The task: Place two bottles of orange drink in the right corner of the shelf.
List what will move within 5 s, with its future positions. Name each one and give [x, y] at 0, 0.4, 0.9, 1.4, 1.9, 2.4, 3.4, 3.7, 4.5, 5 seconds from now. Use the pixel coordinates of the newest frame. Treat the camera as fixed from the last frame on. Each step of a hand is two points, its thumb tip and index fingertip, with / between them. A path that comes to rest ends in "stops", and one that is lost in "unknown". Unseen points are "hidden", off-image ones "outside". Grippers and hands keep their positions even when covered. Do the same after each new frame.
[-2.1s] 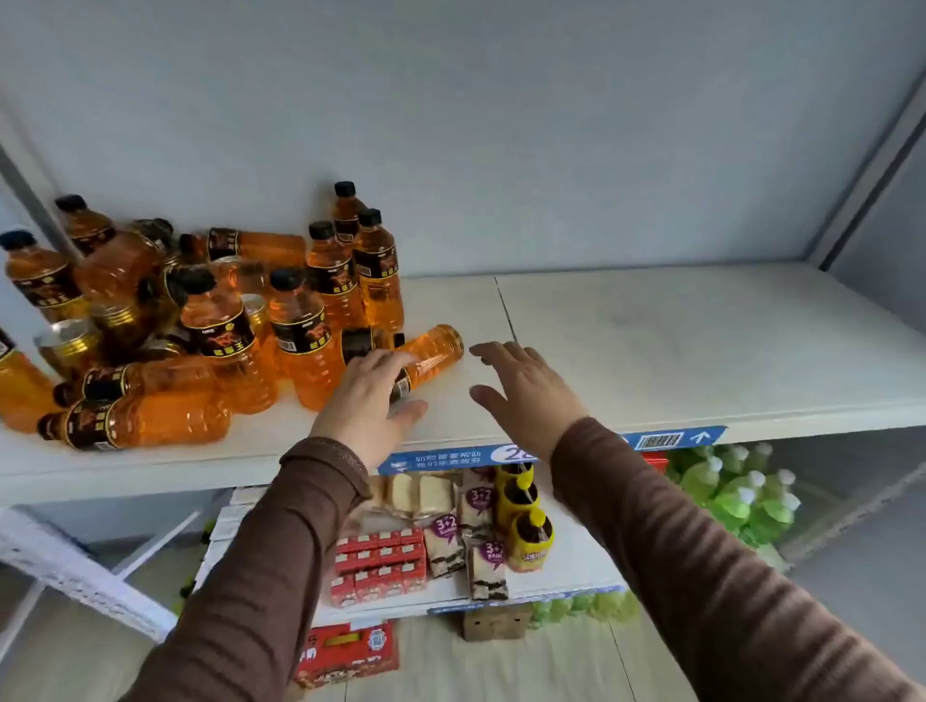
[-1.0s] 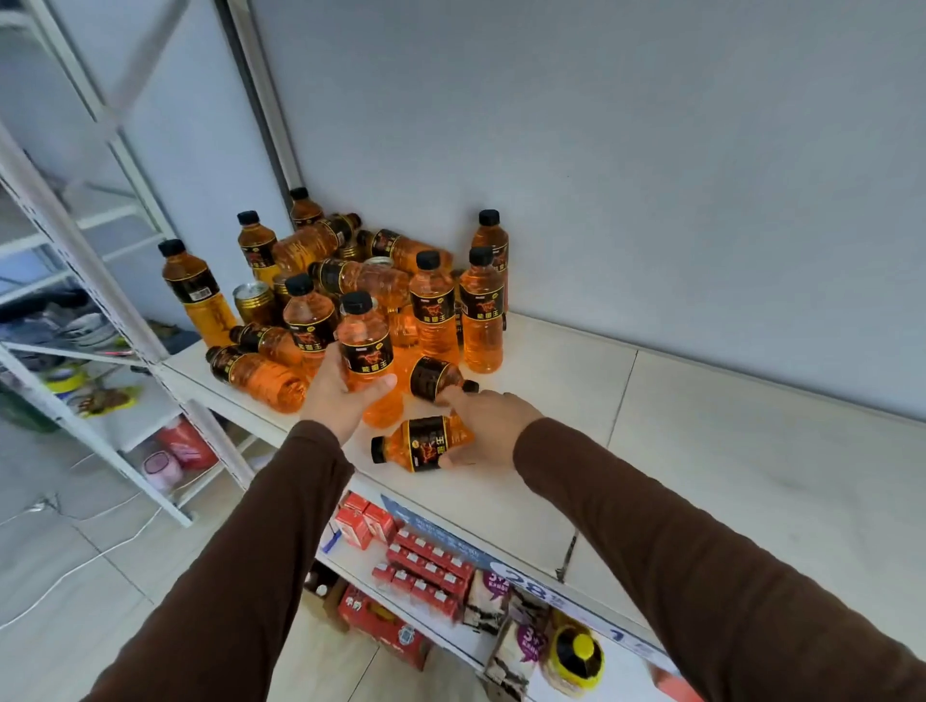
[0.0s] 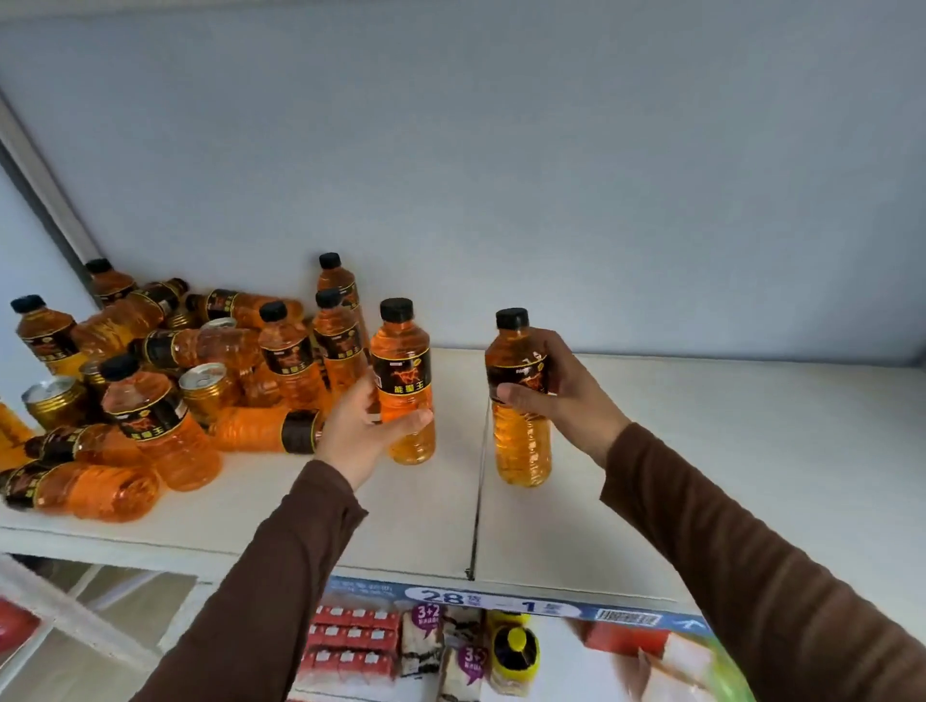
orange drink bottle with black cap: [404, 382] [614, 402] outside outside outside [910, 331] [919, 336] [921, 334] stops
orange drink bottle with black cap: [519, 397] [745, 428] outside outside outside outside outside outside outside outside
left hand: [432, 413]/[408, 371] [637, 441]/[618, 399] outside outside outside/[912, 341] outside/[892, 326] outside/[894, 345] outside/[900, 347] [843, 416]/[824, 368] [726, 526]/[694, 460]
right hand: [501, 391]/[511, 341] [739, 394]/[753, 365] outside outside outside outside outside outside outside [833, 520]/[809, 464]

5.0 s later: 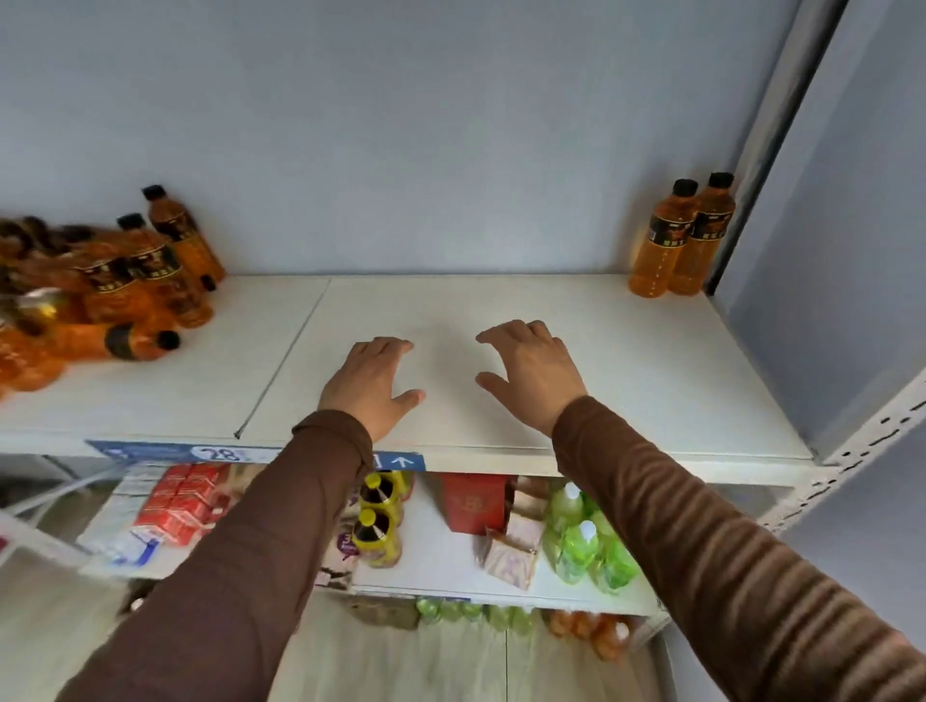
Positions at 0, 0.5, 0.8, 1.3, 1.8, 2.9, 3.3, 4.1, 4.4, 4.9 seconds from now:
orange drink bottle with black cap: [14, 352] [14, 352] [14, 352] [14, 352] [13, 333] [35, 329] [30, 328] [271, 433] [416, 434] [585, 321]
orange drink bottle with black cap: [104, 342] [104, 342] [104, 342] [104, 342] [68, 331] [48, 313] [42, 320] [336, 498] [529, 477] [692, 341]
left hand: [420, 386]/[409, 340] [160, 435]/[150, 383] [73, 425]/[63, 379] outside outside [68, 364]/[68, 320] [79, 367]/[97, 324] [367, 480]/[383, 421] [497, 478]/[498, 418] [620, 385]/[613, 344]
right hand: [480, 372]/[481, 335] [213, 411]/[225, 367] [129, 388]/[140, 349] [142, 365]/[157, 322] [134, 329]/[129, 319] [62, 283]/[99, 276] [64, 286]/[109, 284] [375, 434]/[414, 421] [557, 414]/[591, 402] [706, 293]/[728, 278]

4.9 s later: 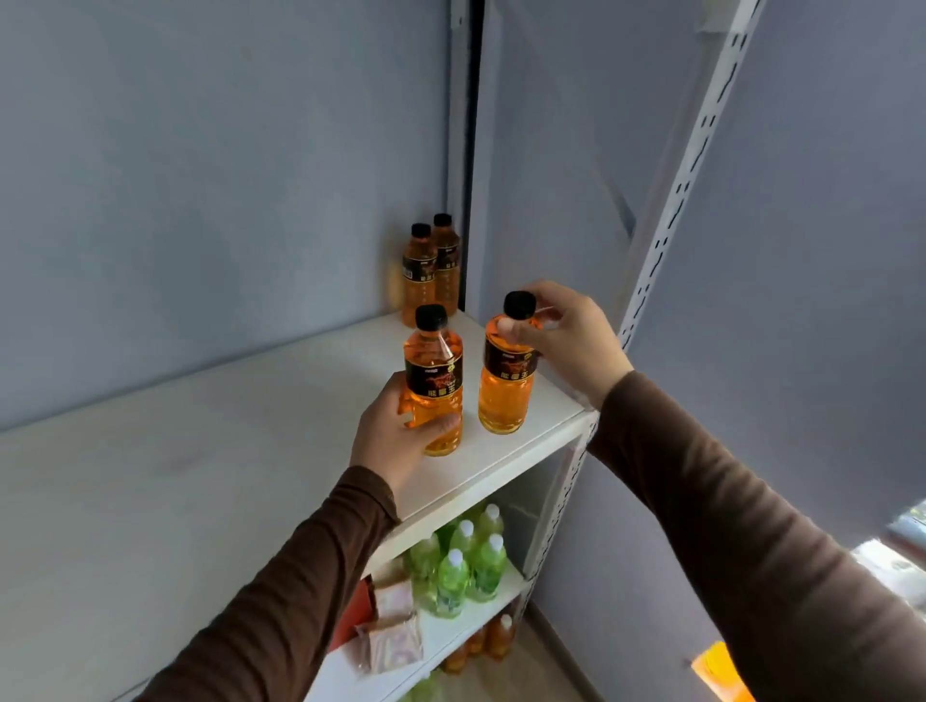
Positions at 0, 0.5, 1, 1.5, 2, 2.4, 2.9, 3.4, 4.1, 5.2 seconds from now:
orange drink bottle with black cap: [434, 381] [447, 314] [434, 293] [434, 293] stops
orange drink bottle with black cap: [509, 362] [495, 287] [469, 279] [463, 281] [466, 281] [465, 281] [466, 281] [465, 290] stops
left hand: [457, 418]/[436, 384] [469, 336]/[442, 316] [455, 309]/[422, 295] [454, 319]/[420, 299] [454, 326]/[420, 292] [455, 327]/[419, 292] [437, 345]/[413, 318] [369, 375]/[337, 342] outside unknown
right hand: [500, 319]/[508, 302] [485, 250]/[489, 240] [462, 241]/[465, 231] [453, 248]/[458, 230] [471, 240]/[461, 225] [473, 240]/[462, 226] [470, 240]/[461, 217] [413, 296]/[400, 266] outside unknown

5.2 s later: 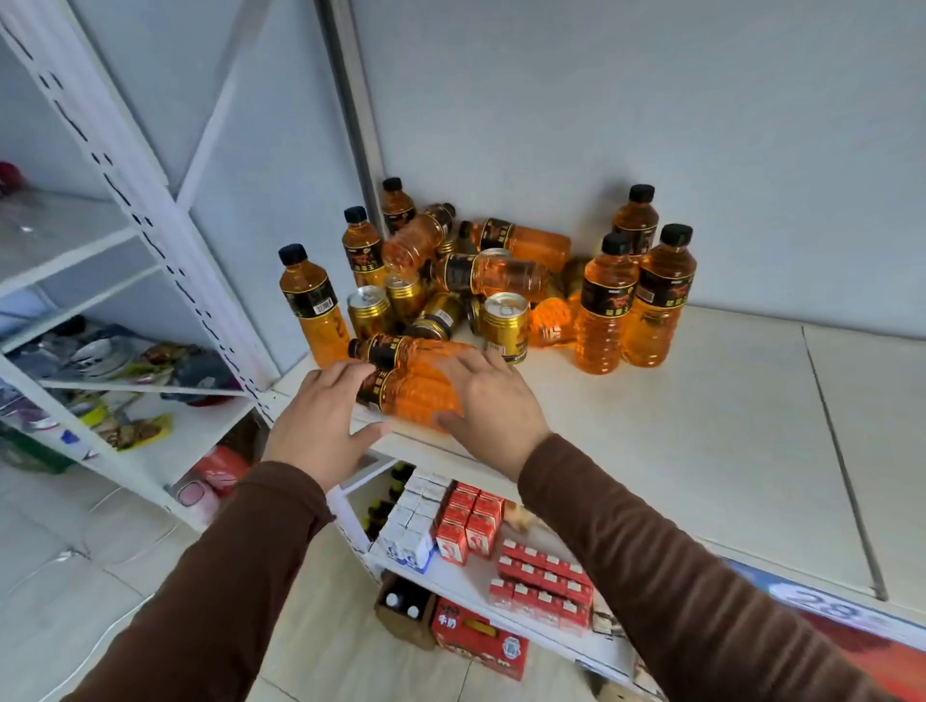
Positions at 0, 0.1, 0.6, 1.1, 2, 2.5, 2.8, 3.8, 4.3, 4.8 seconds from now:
orange drink bottle with black cap: [409, 353] [409, 353] [409, 353] [415, 365] [438, 351] [453, 348] [463, 348] outside outside outside
orange drink bottle with black cap: [407, 395] [407, 395] [413, 396] [502, 423] [548, 362] [549, 360] [553, 362] outside hidden outside
left hand: [385, 420]/[373, 364] [367, 412]/[361, 356] [365, 392]/[366, 339] [398, 382]/[401, 329] [415, 309]/[497, 298] [458, 400]/[465, 346] [466, 394]/[474, 351] outside outside outside
right hand: [436, 410]/[437, 354] [405, 404]/[410, 349] [396, 420]/[405, 361] [464, 437]/[483, 372] [500, 346]/[566, 319] [526, 320]/[553, 303] [531, 307]/[563, 296] unknown

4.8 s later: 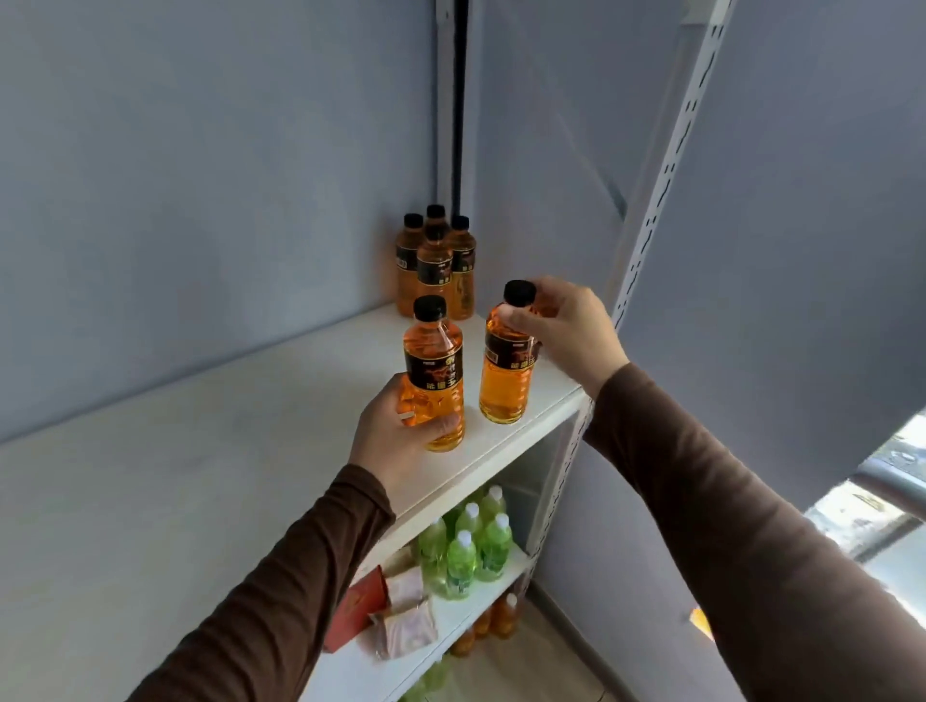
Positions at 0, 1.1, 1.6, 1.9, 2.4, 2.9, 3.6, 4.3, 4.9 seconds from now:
orange drink bottle with black cap: [434, 373] [460, 293] stops
orange drink bottle with black cap: [509, 352] [489, 283] [487, 282] stops
left hand: [459, 418]/[437, 385] [477, 319]/[441, 305] [478, 331]/[441, 307] [477, 329]/[438, 305] [480, 330]/[441, 309] [423, 351]/[393, 310] [100, 612]/[4, 553] outside outside
right hand: [500, 306]/[510, 296] [480, 248]/[485, 239] [491, 240]/[480, 225] [489, 242]/[478, 226] [486, 243]/[476, 225] [465, 269]/[453, 241] [184, 523]/[150, 465] outside outside

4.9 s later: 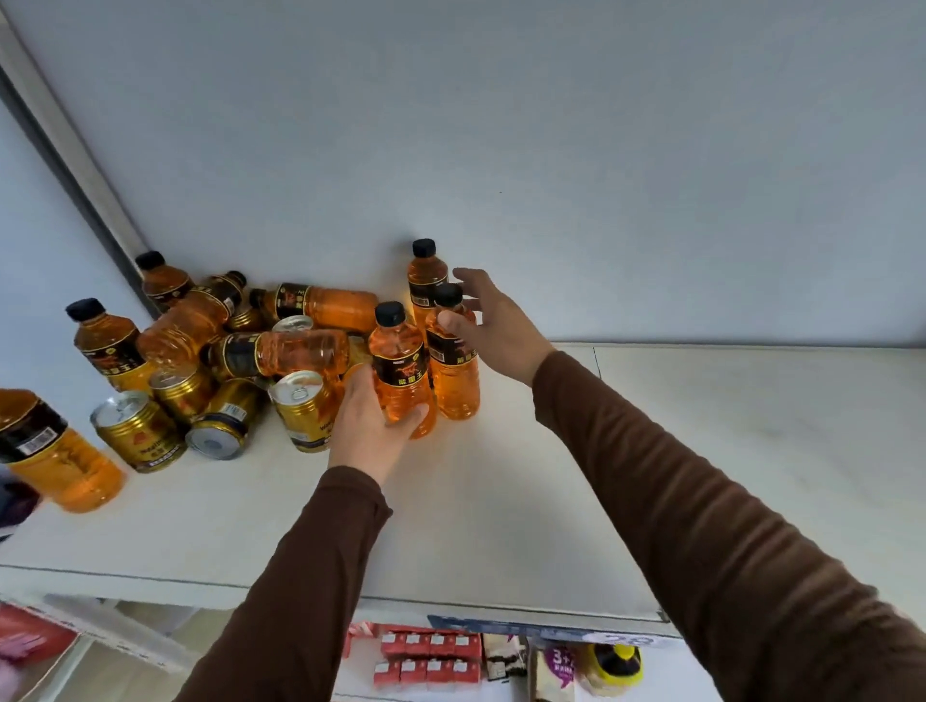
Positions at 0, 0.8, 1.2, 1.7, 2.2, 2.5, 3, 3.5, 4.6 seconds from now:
orange drink bottle with black cap: [401, 371] [427, 376] [578, 393] outside outside outside outside outside outside
orange drink bottle with black cap: [453, 352] [498, 369] [663, 409] outside outside outside outside outside outside
left hand: [427, 405]/[384, 361] [455, 411]/[429, 371] [595, 446]/[577, 394] outside outside outside outside outside outside
right hand: [442, 314]/[456, 275] [494, 330]/[515, 323] [669, 360]/[701, 350] outside outside outside outside outside outside

